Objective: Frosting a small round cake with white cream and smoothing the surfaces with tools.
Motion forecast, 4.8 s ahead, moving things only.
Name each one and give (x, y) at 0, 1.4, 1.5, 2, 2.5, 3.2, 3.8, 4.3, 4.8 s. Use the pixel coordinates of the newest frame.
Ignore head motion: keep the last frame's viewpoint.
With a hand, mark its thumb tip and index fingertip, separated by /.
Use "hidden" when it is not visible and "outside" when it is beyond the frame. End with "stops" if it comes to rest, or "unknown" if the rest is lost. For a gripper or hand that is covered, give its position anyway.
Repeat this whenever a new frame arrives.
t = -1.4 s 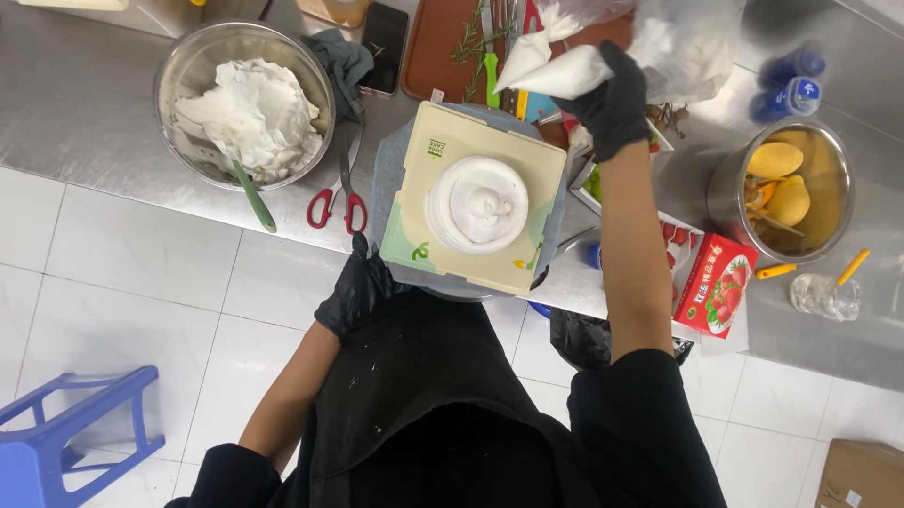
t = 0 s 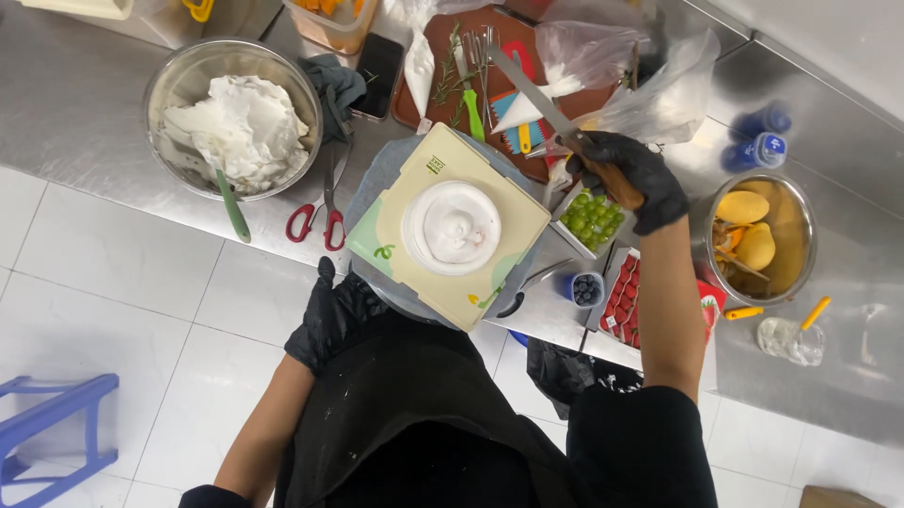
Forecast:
wooden-handled palette knife: (568, 130) (550, 318) (553, 315) (536, 312) (531, 288) (543, 305) (561, 317) (508, 327) (548, 303)
white frosted cake on square board: (451, 226) (468, 240) (467, 240) (467, 238) (462, 240) (466, 242) (469, 245) (468, 245) (476, 244)
cake turntable with gray mat: (446, 229) (456, 245) (456, 243) (454, 238) (457, 241) stops
left hand: (328, 259)/(381, 266) (335, 242)/(382, 246) (353, 253)/(388, 254) (346, 242)/(385, 247) (333, 236)/(376, 248) (330, 230)/(376, 239) (339, 234)/(384, 250) (365, 253)/(393, 253) (344, 239)/(383, 247)
right hand: (588, 153)/(571, 153) (550, 354)/(551, 320) (549, 352)/(557, 317) (547, 351)/(548, 320) (543, 323)/(540, 292) (551, 336)/(551, 306) (561, 350)/(563, 321) (514, 362)/(517, 331) (551, 349)/(550, 312)

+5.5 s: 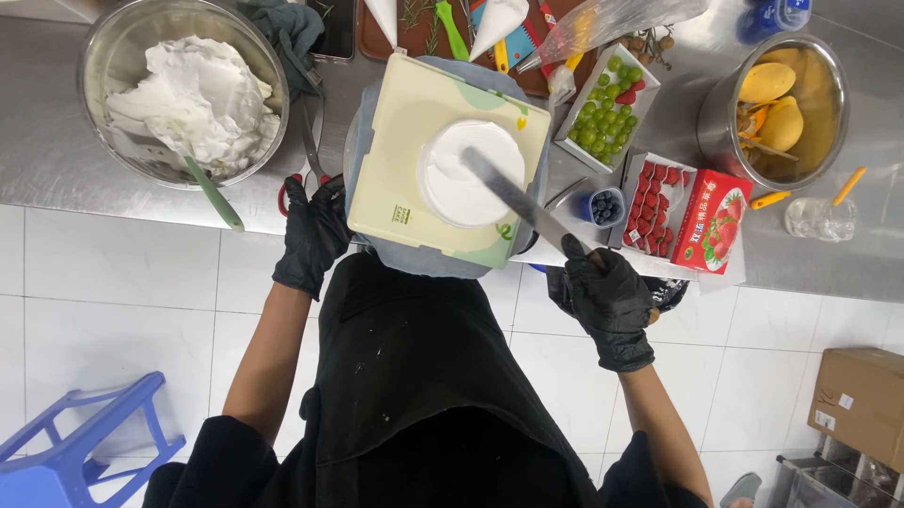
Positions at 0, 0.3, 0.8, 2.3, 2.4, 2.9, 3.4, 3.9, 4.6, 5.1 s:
wooden-handled palette knife: (561, 237) (527, 228) (545, 224) (564, 234) (563, 216) (579, 176) (520, 155) (543, 113) (594, 111) (577, 117)
white frosted cake on square board: (463, 169) (462, 170) (457, 175) (472, 166) (475, 165) (497, 151) (504, 136) (491, 132) (500, 125) (485, 128)
cake turntable with gray mat: (448, 168) (448, 169) (445, 172) (458, 173) (460, 171) (469, 153) (477, 141) (473, 141) (473, 125) (458, 126)
left hand: (292, 180)/(354, 179) (310, 184)/(363, 189) (338, 204)/(379, 200) (333, 199)/(385, 199) (367, 211)/(390, 201) (364, 198)/(416, 202) (342, 174)/(398, 173) (331, 159)/(377, 148) (311, 152)/(367, 133) (340, 160)/(389, 146)
right hand: (564, 271)/(562, 242) (545, 259)/(534, 233) (551, 263)/(552, 228) (574, 266)/(569, 239) (578, 252)/(580, 221) (620, 213)/(603, 172) (507, 195)/(503, 174) (514, 176)/(511, 160) (605, 175)/(599, 163) (611, 161)/(605, 148)

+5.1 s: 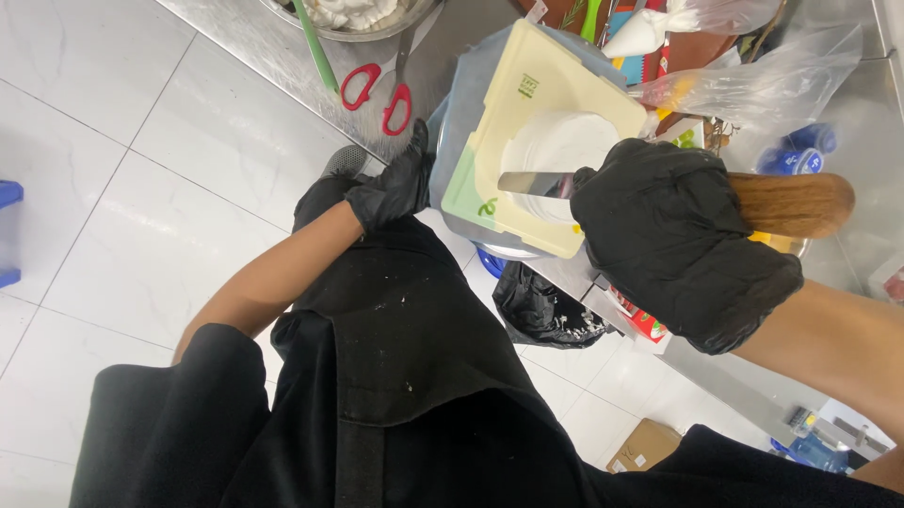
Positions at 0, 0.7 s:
right hand: (630, 237)/(628, 224) (674, 207)/(671, 192)

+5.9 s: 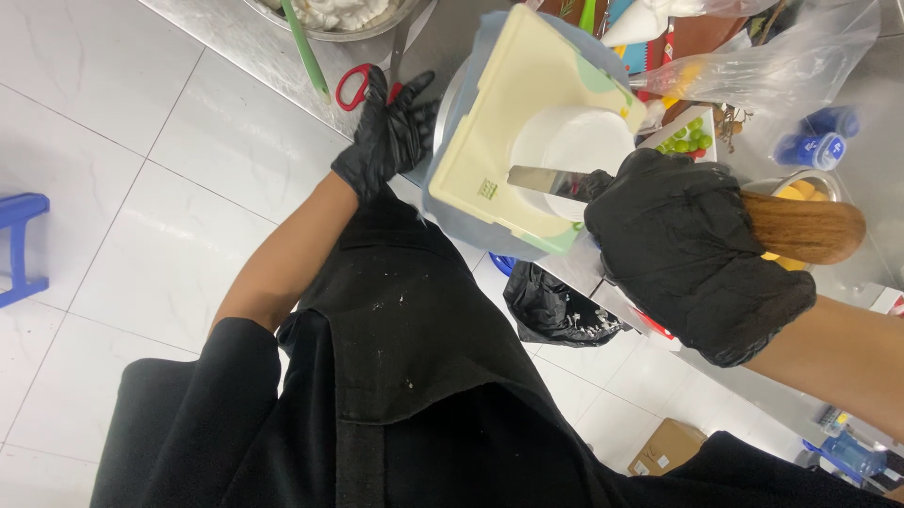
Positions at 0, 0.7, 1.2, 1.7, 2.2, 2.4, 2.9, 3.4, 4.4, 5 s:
wooden-handled palette knife: hidden hidden (629, 208) (595, 282) (548, 296) (526, 294) (515, 260) (341, 122) (363, 199) outside
white frosted cake on square board: (561, 152) (560, 145) (553, 149) (532, 191) (502, 189) (496, 195) (495, 175) (511, 147) stops
cake turntable with gray mat: (534, 137) (540, 142) (521, 140) (508, 174) (485, 177) (483, 183) (479, 175) (487, 151) stops
left hand: (382, 79)/(442, 92) (376, 77)/(444, 96) (374, 86)/(437, 97) (387, 143)/(431, 166) (383, 169)/(409, 179) (369, 159)/(387, 192) (369, 163)/(405, 175) (285, 66)/(298, 65) (317, 85)/(329, 98) (313, 111)/(319, 123)

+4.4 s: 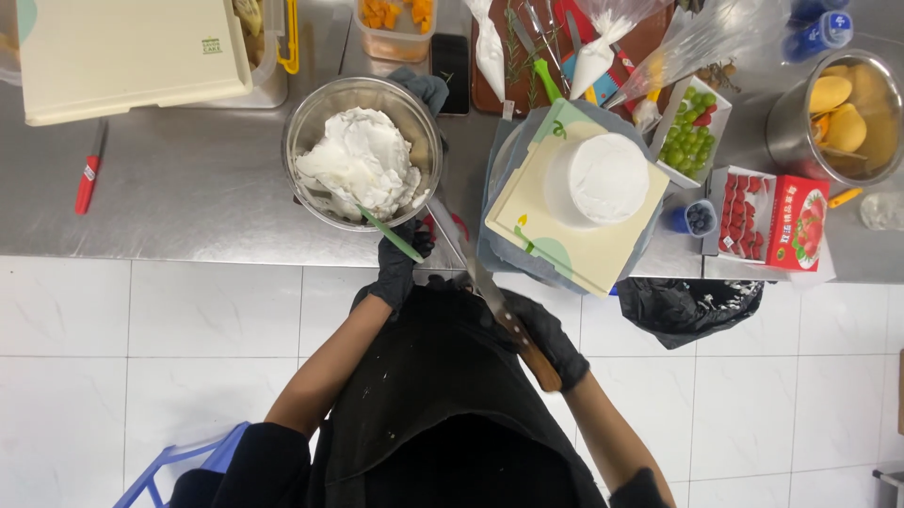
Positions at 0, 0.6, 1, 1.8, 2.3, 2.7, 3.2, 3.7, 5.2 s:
wooden-handled palette knife: (487, 286) (356, 132) (316, 128) stops
white frosted cake on square board: (593, 183) (593, 183) (553, 154) (603, 125) stops
cake turntable with gray mat: (572, 198) (572, 198) (533, 171) (590, 137) stops
blue toothed scraper: (599, 85) (599, 85) (599, 85) (546, 55) (556, 51) (631, 18) outside outside (685, 44)
orange toothed scraper: hidden hidden hidden hidden hidden outside outside outside (760, 191)
left hand: (410, 224)/(422, 227) (417, 244)/(424, 248) (448, 246)/(451, 246) (471, 219)/(476, 217) (476, 219)/(480, 217) (492, 211)/(482, 203) outside outside (707, 200)/(727, 177)
right hand: (513, 303)/(492, 301) (385, 180)/(382, 141) (696, 31)/(687, 12) (553, 85)/(564, 26) (557, 77)/(563, 51) (630, 34)/(626, 24) outside outside (753, 205)/(770, 163)

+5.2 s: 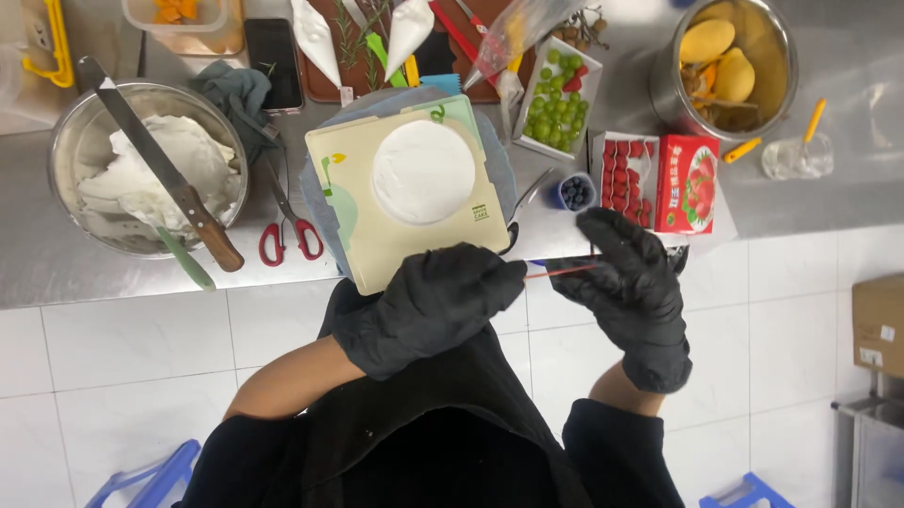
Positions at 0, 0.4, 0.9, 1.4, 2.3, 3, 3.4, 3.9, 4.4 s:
white frosted cake on square board: (420, 176) (420, 176) (420, 176) (433, 192) (452, 200) (439, 200) (443, 197) (445, 197) (440, 208)
cake turntable with gray mat: (408, 190) (408, 190) (408, 190) (432, 203) (434, 209) (435, 207) (429, 201) (436, 208) (429, 208)
orange toothed scraper: (562, 271) (504, 316) (512, 202) (488, 206) (509, 220) (492, 228) (500, 232) (495, 227) (494, 241)
left hand: (501, 287)/(517, 263) (464, 337)/(473, 285) (311, 235)/(347, 231) (311, 253)/(360, 236) (305, 245)/(356, 224) (370, 259)/(393, 246) (370, 264)/(393, 254) (330, 248)/(370, 236) (309, 243)/(357, 228)
right hand: (568, 278)/(580, 233) (515, 338)/(507, 325) (504, 235)/(508, 232) (482, 238)/(487, 243) (497, 249)/(499, 254) (483, 258)/(488, 255) (491, 261)/(494, 254) (485, 259)/(486, 262) (485, 269)/(489, 264)

